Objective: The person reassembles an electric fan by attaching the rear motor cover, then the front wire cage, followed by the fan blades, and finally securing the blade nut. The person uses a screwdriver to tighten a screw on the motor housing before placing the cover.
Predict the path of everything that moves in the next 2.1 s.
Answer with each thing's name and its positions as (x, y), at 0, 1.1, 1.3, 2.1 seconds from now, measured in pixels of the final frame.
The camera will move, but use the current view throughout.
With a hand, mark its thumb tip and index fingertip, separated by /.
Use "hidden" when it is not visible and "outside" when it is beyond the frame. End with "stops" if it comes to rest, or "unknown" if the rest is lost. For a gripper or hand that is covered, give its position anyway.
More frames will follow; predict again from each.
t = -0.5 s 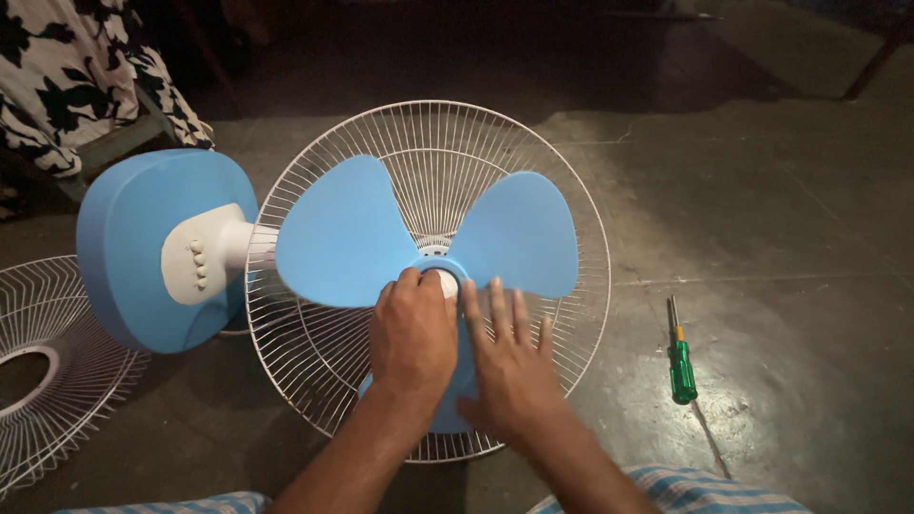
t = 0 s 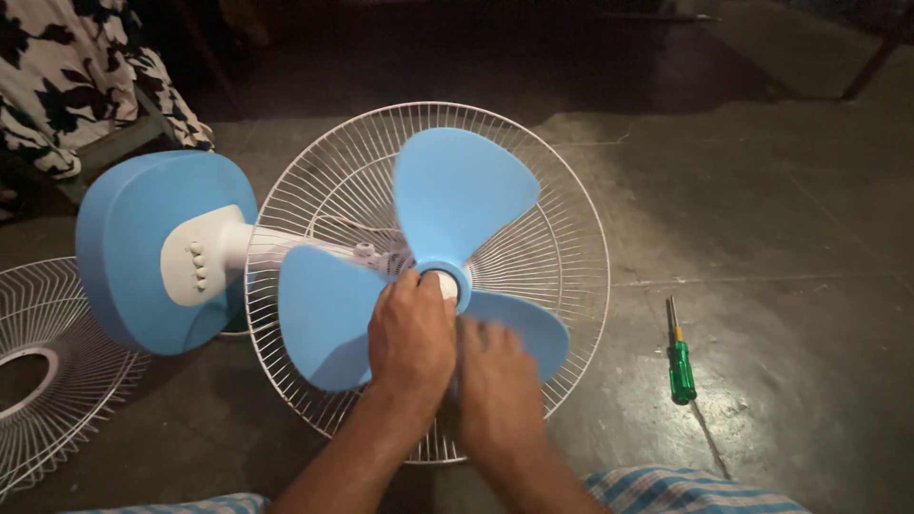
right hand: (440, 400)/(460, 332) (400, 460)/(431, 393) (449, 395)/(471, 328) (395, 453)/(422, 369)

